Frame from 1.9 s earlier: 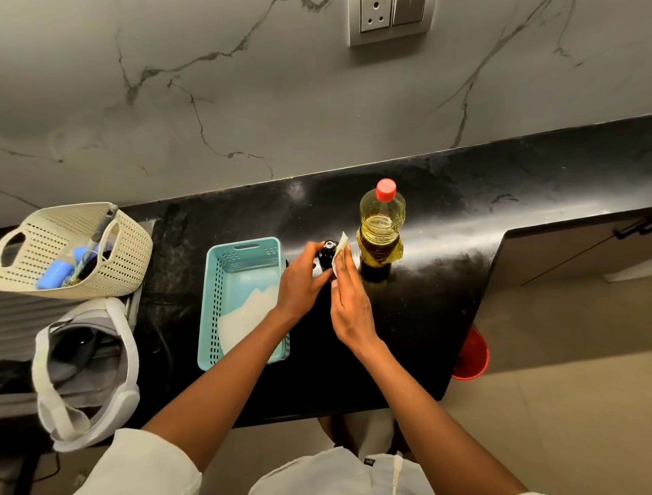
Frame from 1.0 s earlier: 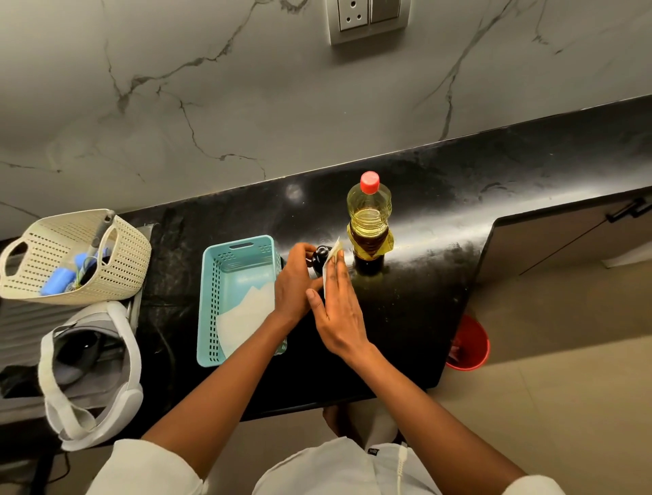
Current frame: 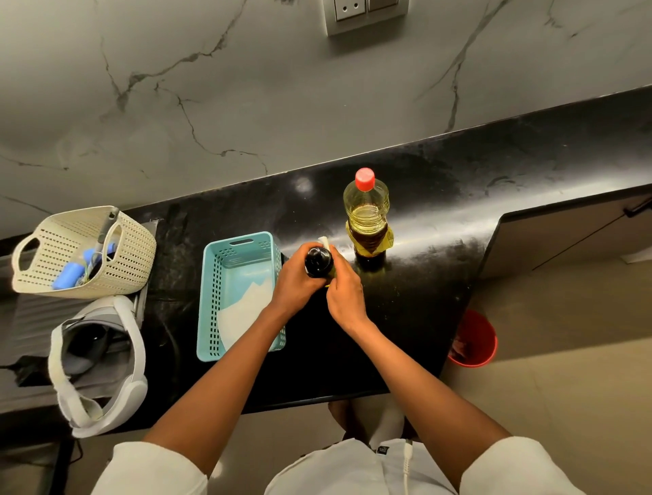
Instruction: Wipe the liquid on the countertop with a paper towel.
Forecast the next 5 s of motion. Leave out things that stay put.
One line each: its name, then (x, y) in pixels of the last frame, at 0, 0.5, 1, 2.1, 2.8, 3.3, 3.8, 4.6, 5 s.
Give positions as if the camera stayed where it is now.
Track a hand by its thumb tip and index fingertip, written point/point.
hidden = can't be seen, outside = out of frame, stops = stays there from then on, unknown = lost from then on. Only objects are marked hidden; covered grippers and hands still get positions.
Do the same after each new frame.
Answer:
folded white paper towel: (325, 244) (327, 249) (327, 259) (333, 271) (326, 260) (329, 273) (334, 280) (342, 291) (346, 267)
left hand: (331, 279)/(323, 249) (329, 277)/(320, 255) (328, 284)/(316, 262) (329, 284)/(312, 261) (326, 287)/(315, 262) (325, 286)/(312, 254) (324, 284)/(314, 262) (327, 280)/(299, 249) (326, 271)/(306, 250)
right hand: (335, 282)/(331, 248) (330, 293)/(333, 253) (332, 293)/(331, 259) (338, 290)/(336, 265) (336, 286)/(334, 261) (333, 287)/(335, 261) (331, 295)/(337, 269) (353, 295)/(354, 285) (313, 300)/(339, 270)

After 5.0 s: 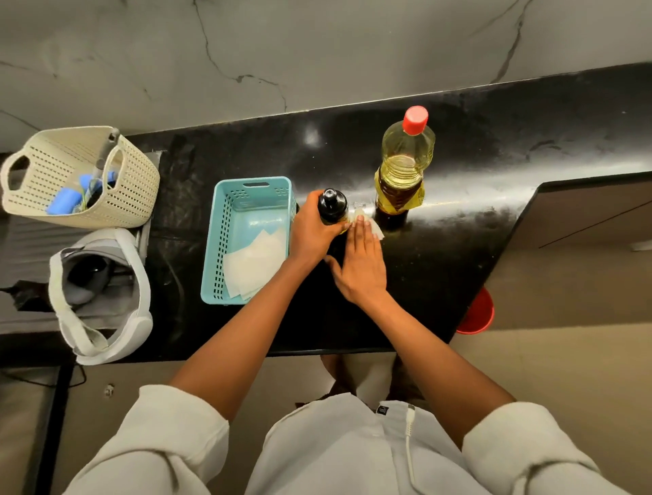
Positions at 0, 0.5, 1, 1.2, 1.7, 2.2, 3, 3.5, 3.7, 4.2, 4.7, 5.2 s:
small glass oil bottle with black cap: (333, 209) (327, 193) (306, 175) (305, 183) (310, 196) (333, 201) (334, 212) (342, 208) stops
folded white paper towel: (367, 223) (362, 205) (359, 241) (363, 220) (424, 229) (373, 252) (398, 230) (368, 299) (367, 299) (404, 291) (472, 280) (511, 301)
left hand: (347, 224)/(327, 199) (343, 205)/(322, 184) (323, 189)/(298, 165) (323, 197)/(297, 171) (329, 210)/(306, 183) (346, 216)/(327, 189) (347, 226)/(331, 200) (355, 223)/(337, 195) (354, 233)/(309, 193) (407, 279)/(422, 279) (469, 278)/(478, 277) (507, 303)/(511, 296)
right hand: (329, 253)/(359, 224) (332, 242)/(362, 207) (334, 278)/(357, 242) (317, 247)/(347, 218) (376, 248)/(413, 226) (360, 284)/(378, 247) (373, 262)/(400, 234) (373, 333)/(365, 312) (372, 307)/(371, 304) (411, 288)/(417, 287) (483, 291)/(484, 271) (517, 313)/(518, 299)

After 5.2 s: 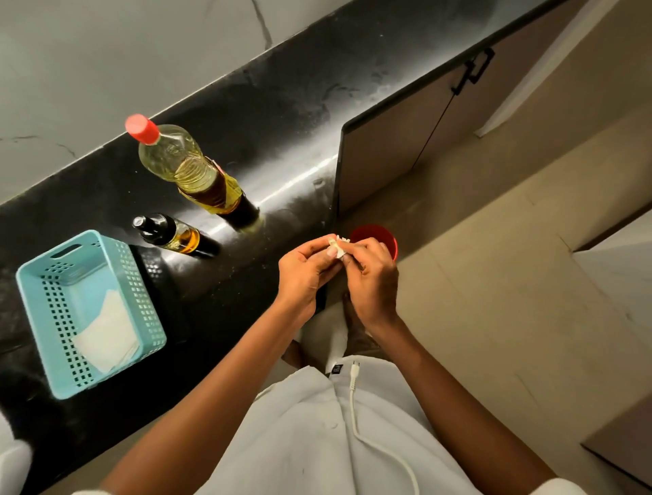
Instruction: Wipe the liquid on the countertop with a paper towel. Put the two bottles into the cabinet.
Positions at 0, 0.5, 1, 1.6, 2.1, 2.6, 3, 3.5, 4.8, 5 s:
folded white paper towel: (339, 246) (345, 248) (382, 231) hidden hidden hidden hidden hidden hidden hidden
left hand: (336, 249)/(339, 240) (342, 238)/(352, 235) (343, 244)/(347, 239) (268, 252)/(275, 252) (184, 252)/(137, 248) outside unknown
right hand: (349, 253)/(344, 241) (356, 249)/(350, 247) (395, 240)/(396, 234) (289, 252)/(296, 255) (200, 210)/(227, 158) outside unknown

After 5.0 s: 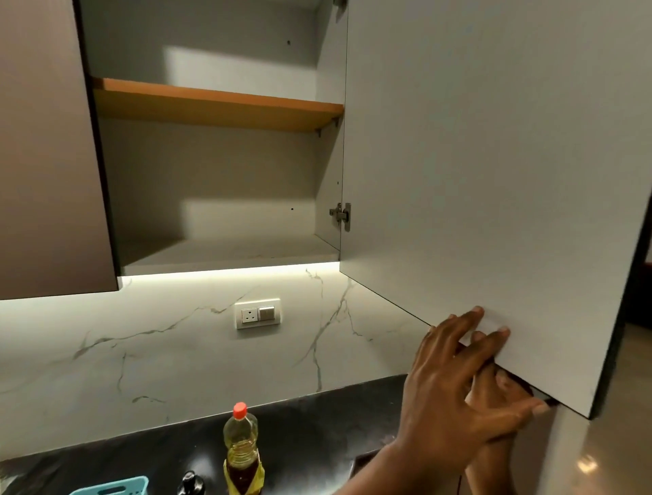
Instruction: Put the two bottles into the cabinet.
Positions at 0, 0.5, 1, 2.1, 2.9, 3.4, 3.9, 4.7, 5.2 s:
small glass oil bottle with black cap: (191, 485) (191, 485) (191, 485) (193, 491) (197, 485) (185, 369) (209, 245) (208, 216) (204, 221)
large plastic oil bottle with red cap: (242, 451) (242, 451) (242, 451) (240, 447) (254, 451) (260, 330) (270, 212) (245, 194) (235, 195)

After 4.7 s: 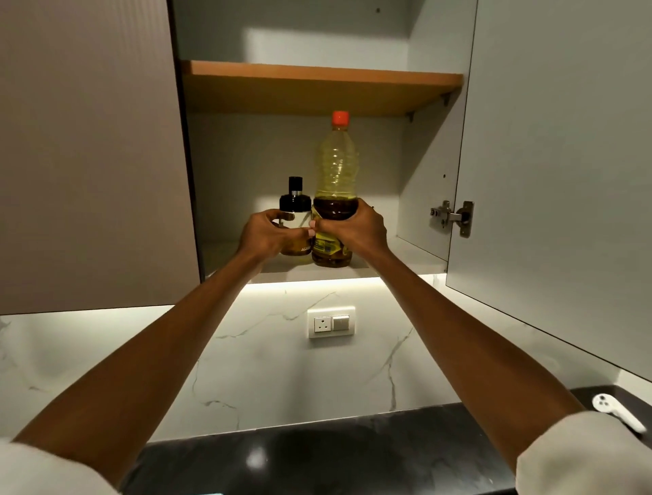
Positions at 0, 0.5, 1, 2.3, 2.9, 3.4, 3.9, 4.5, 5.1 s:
large plastic oil bottle with red cap: (335, 192) (320, 193) (318, 191) (314, 191) (314, 191) (314, 191) (314, 191) (314, 191) hidden
brown cabinet door with white inner side: (560, 168) (560, 168) (560, 168) (560, 168) (560, 168) (560, 168) (600, 203) outside (390, 177)
left hand: (313, 228)/(290, 219) (298, 235)/(283, 224) (301, 231)/(283, 224) (298, 229)/(276, 232) (329, 240)/(318, 229) (410, 465)/(406, 447) (439, 400)/(432, 378) (644, 388)/(590, 306) (178, 288)/(181, 248)
right hand: (313, 218)/(339, 203) (299, 217)/(325, 203) (298, 218)/(325, 206) (293, 218)/(319, 208) (341, 223)/(359, 221) (603, 454)/(583, 455) outside outside (336, 386)/(364, 356)

